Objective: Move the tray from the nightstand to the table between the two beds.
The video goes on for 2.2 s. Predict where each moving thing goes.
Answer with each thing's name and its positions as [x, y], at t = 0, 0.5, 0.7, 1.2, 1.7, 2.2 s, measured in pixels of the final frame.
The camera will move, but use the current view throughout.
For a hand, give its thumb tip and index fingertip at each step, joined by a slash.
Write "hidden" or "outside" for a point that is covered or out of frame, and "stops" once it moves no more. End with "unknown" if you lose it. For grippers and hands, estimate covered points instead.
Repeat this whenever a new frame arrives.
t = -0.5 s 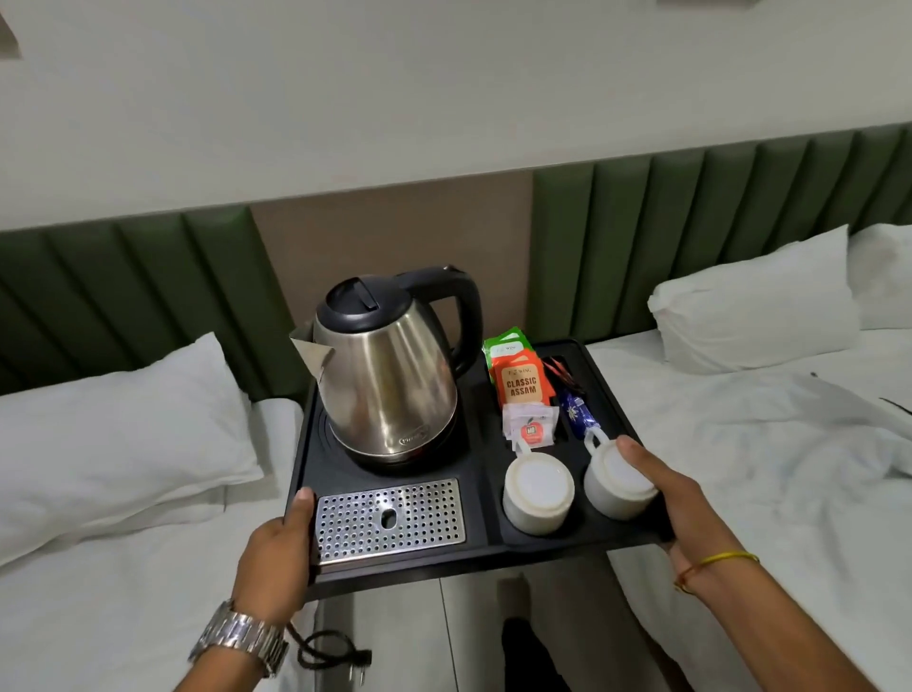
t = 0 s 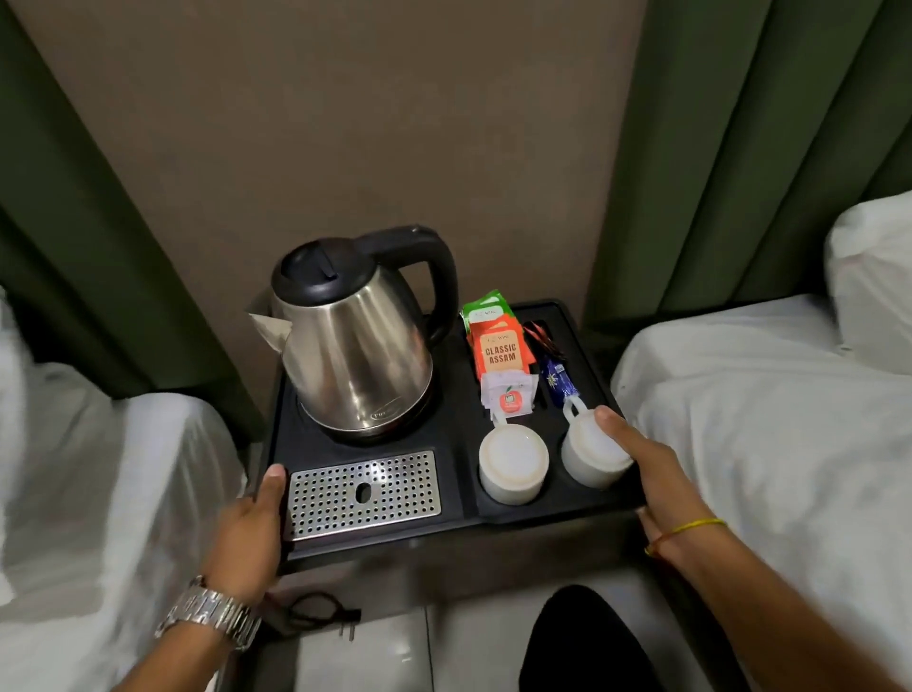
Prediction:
black tray with kettle, cups and tea sachets: [449, 424] [426, 484] stops
left hand: [279, 459]/[298, 521] [328, 503]/[336, 531] [329, 508]/[336, 532] [331, 504]/[334, 529] [333, 509]/[333, 536] [333, 512]/[336, 538]
right hand: [594, 414]/[577, 420] [507, 470]/[504, 473] [506, 470]/[505, 473] [508, 469]/[508, 467] [514, 467]/[517, 487] [523, 468]/[533, 478]

